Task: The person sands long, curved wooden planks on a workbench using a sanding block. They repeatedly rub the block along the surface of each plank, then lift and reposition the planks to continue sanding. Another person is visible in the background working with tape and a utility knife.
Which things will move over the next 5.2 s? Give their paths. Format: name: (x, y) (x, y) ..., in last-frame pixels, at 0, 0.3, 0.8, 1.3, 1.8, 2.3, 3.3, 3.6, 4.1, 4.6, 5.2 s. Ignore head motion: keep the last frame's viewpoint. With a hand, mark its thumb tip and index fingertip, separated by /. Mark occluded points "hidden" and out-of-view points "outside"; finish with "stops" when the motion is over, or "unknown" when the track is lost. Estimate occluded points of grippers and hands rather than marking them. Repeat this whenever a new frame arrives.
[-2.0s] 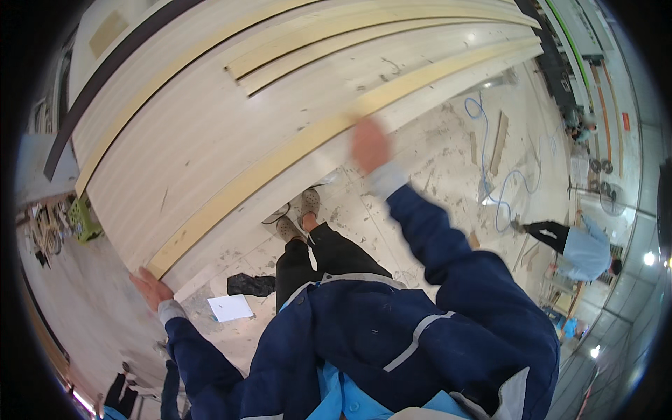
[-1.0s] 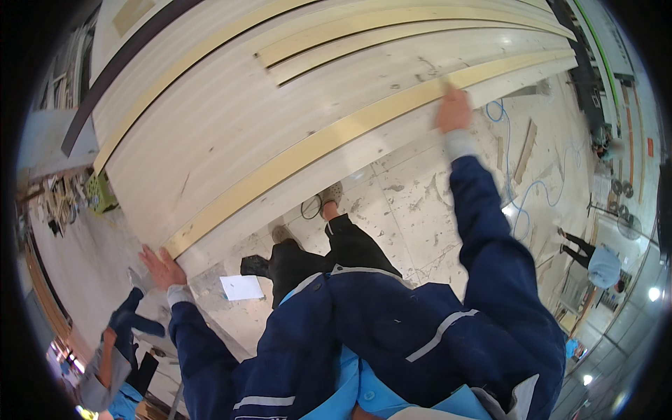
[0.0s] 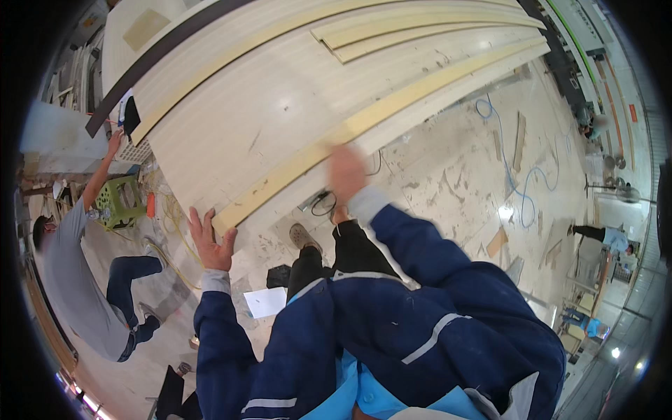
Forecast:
small metal scraper blade: (327, 146) (361, 107) (237, 195) (235, 220) (333, 141) (324, 131) (279, 180) (278, 174) (277, 163) (370, 122) (298, 169)
long pale yellow wooden strip: (357, 124) (350, 125) (343, 129) (341, 129) (371, 107) (359, 115) (310, 155) (314, 152) (331, 137) (332, 137) (349, 127)
left hand: (233, 227)/(209, 208) (229, 229)/(210, 212) (231, 227)/(213, 211) (231, 227)/(213, 211) (221, 141)/(214, 132) (351, 114)/(335, 103) (317, 148)/(299, 132) (316, 150)/(295, 132) (316, 152)/(295, 131) (228, 216)/(217, 209) (183, 206)/(185, 204)
right hand: (336, 160)/(330, 148) (363, 126)/(360, 117) (259, 191)/(251, 184) (263, 205)/(259, 200) (345, 149)/(339, 139) (328, 152)/(325, 143) (263, 202)/(264, 192) (246, 203)/(249, 196) (246, 197)/(250, 190) (362, 140)/(362, 131) (296, 187)/(294, 180)

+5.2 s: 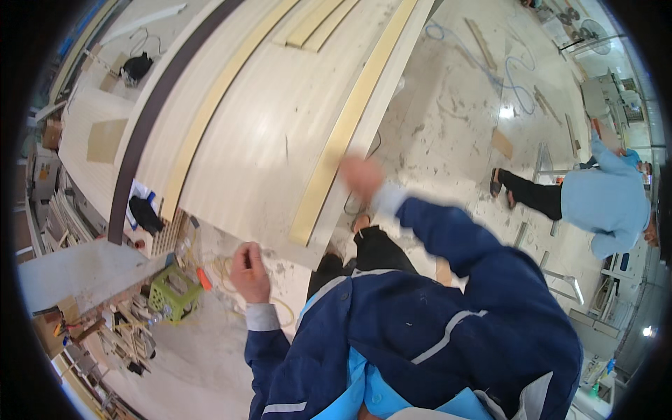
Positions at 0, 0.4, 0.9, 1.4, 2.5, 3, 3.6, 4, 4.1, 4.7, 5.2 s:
small metal scraper blade: (335, 160) (387, 169) (422, 65) (429, 10) (459, 109) (463, 84) (424, 28) (387, 31) (377, 50) (338, 127) (364, 90)
long pale yellow wooden strip: (357, 103) (374, 68) (404, 41) (411, 7) (235, 82) stops
long pale yellow wooden strip: (320, 14) (320, 14) (320, 14) (320, 14) (320, 14) outside (394, 28) (385, 58) (379, 71) (371, 89) (378, 68)
left hand: (253, 247)/(253, 245) (314, 226)/(295, 207) (327, 235)/(309, 247) (337, 250)/(321, 250) (292, 68)/(277, 62) (327, 44)/(305, 36) (338, 192)/(315, 172) (342, 198)/(314, 187) (342, 198)/(315, 189) (338, 208)/(313, 199) (318, 99)/(309, 96)
right hand: (342, 175)/(337, 171) (387, 176)/(385, 176) (413, 63)/(414, 72) (417, 7)/(412, 9) (458, 95)/(454, 97) (462, 82)/(460, 84) (427, 30)/(423, 28) (392, 38)/(387, 35) (382, 58)/(374, 53) (354, 134)/(347, 128) (374, 102)/(368, 97)

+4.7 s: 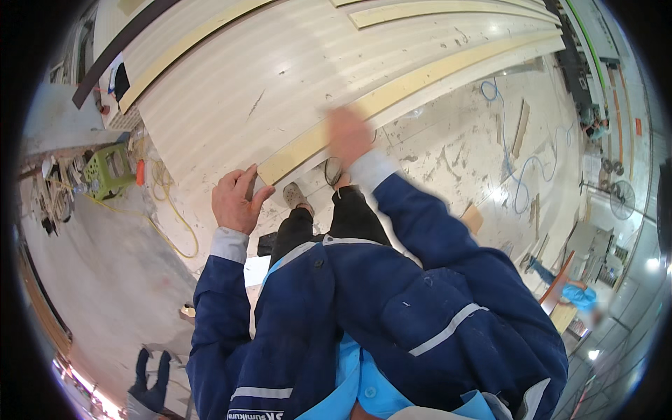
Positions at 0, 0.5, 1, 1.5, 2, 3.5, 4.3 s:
small metal scraper blade: (326, 112) (376, 94) (275, 170) hidden hidden (313, 124) (468, 59)
long pale yellow wooden strip: (383, 98) (406, 83) (369, 100) (348, 111) (369, 103) (367, 105) (418, 77)
left hand: (271, 191)/(253, 168) (316, 74)/(311, 65) (370, 96)/(352, 75) (374, 94)/(353, 70) (373, 98)/(353, 71) (348, 115)/(325, 92) (255, 131)/(230, 120)
right hand: (335, 129)/(333, 119) (376, 111)/(375, 103) (276, 184)/(276, 178) (267, 200)/(268, 189) (228, 203)/(233, 205) (294, 152)/(297, 146) (470, 67)/(469, 64)

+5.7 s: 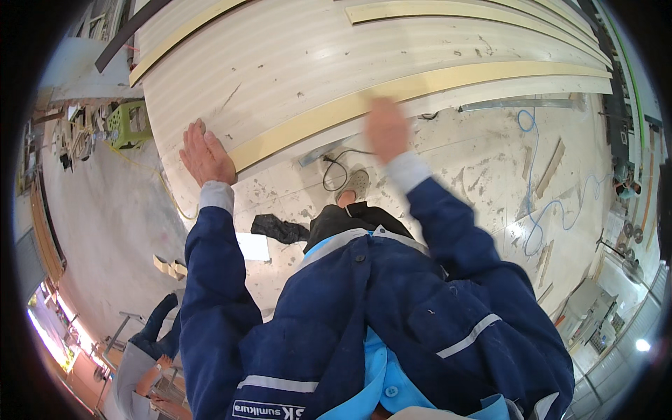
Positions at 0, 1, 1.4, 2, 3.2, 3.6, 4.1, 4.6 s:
small metal scraper blade: (366, 98) (448, 61) (277, 130) (209, 209) (478, 77) (552, 71) (451, 82) (490, 71)
long pale yellow wooden strip: (362, 103) (403, 89) (394, 92) (394, 91) (492, 73) (469, 75) (468, 75) (444, 81)
left hand: (210, 134)/(199, 121) (208, 138)/(199, 125) (211, 135)/(201, 122) (150, 185)/(147, 171) (267, 121)/(243, 113) (272, 120)/(247, 111) (277, 119)/(251, 109) (282, 116)/(256, 106)
right hand: (372, 115)/(370, 110) (432, 80)/(432, 72) (308, 129)/(305, 124) (231, 210)/(225, 204) (481, 92)/(479, 81) (543, 74)/(541, 68) (465, 97)/(460, 88) (490, 82)/(487, 70)

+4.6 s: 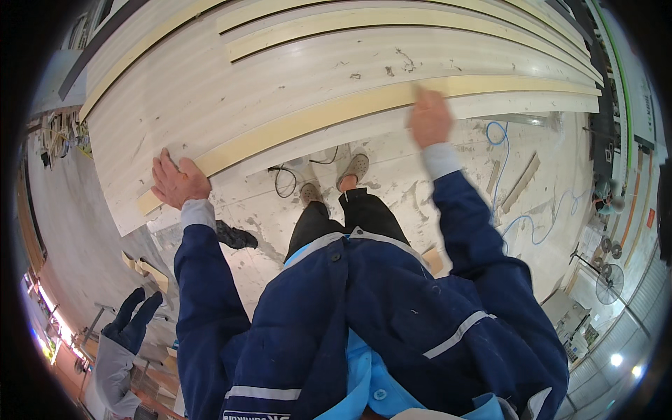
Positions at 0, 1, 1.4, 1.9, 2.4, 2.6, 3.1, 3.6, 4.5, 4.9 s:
small metal scraper blade: (416, 89) (363, 83) (463, 74) (352, 94) (412, 124) (458, 124) (499, 147) (544, 157) (568, 98) (553, 92)
long pale yellow wooden strip: (352, 106) (409, 96) (360, 98) (395, 88) (421, 78) (421, 78) (421, 78) (485, 78) (466, 94) (470, 98)
left hand: (182, 160)/(163, 150) (177, 166)/(163, 155) (181, 161)/(164, 150) (177, 159)/(160, 149) (217, 120)/(207, 111) (433, 122)/(424, 118) (497, 146)/(490, 149) (503, 90)/(497, 65) (355, 80)/(320, 78) (335, 93)/(301, 89)
right hand: (415, 104)/(413, 88) (374, 97)/(372, 87) (455, 77)/(451, 78) (361, 112)/(357, 99) (419, 129)/(408, 119) (466, 130)/(456, 118) (503, 154)/(497, 145) (546, 161)/(544, 152) (569, 102)/(568, 99) (551, 95)/(551, 92)

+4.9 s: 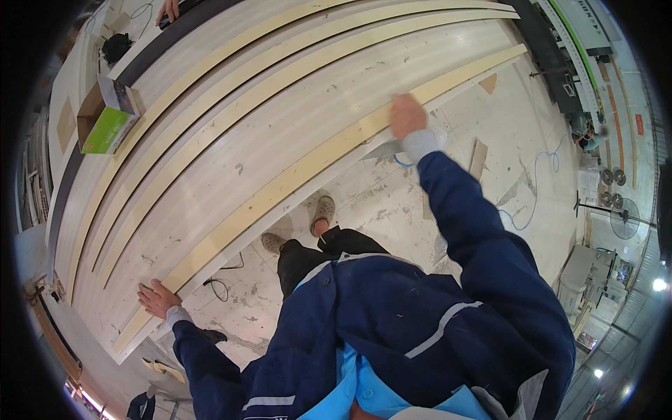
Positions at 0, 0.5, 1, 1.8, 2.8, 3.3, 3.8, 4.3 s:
small metal scraper blade: (395, 98) (420, 87) (272, 169) (292, 145) (292, 145) (288, 150) stops
long pale yellow wooden strip: (304, 170) (271, 196) (260, 208) (241, 249) (330, 142) stops
left hand: (153, 280)/(139, 285) (157, 281)/(142, 285) (160, 282)/(144, 285) (165, 289)/(150, 293) (143, 253)/(141, 247) (176, 8)/(161, 30) (158, 7)/(164, 24) (154, 10)/(160, 15)
right hand: (391, 106)/(392, 100) (422, 93)/(419, 86) (288, 172)/(281, 166) (290, 146)/(295, 146) (291, 150)/(293, 150) (288, 156)/(292, 154) stops

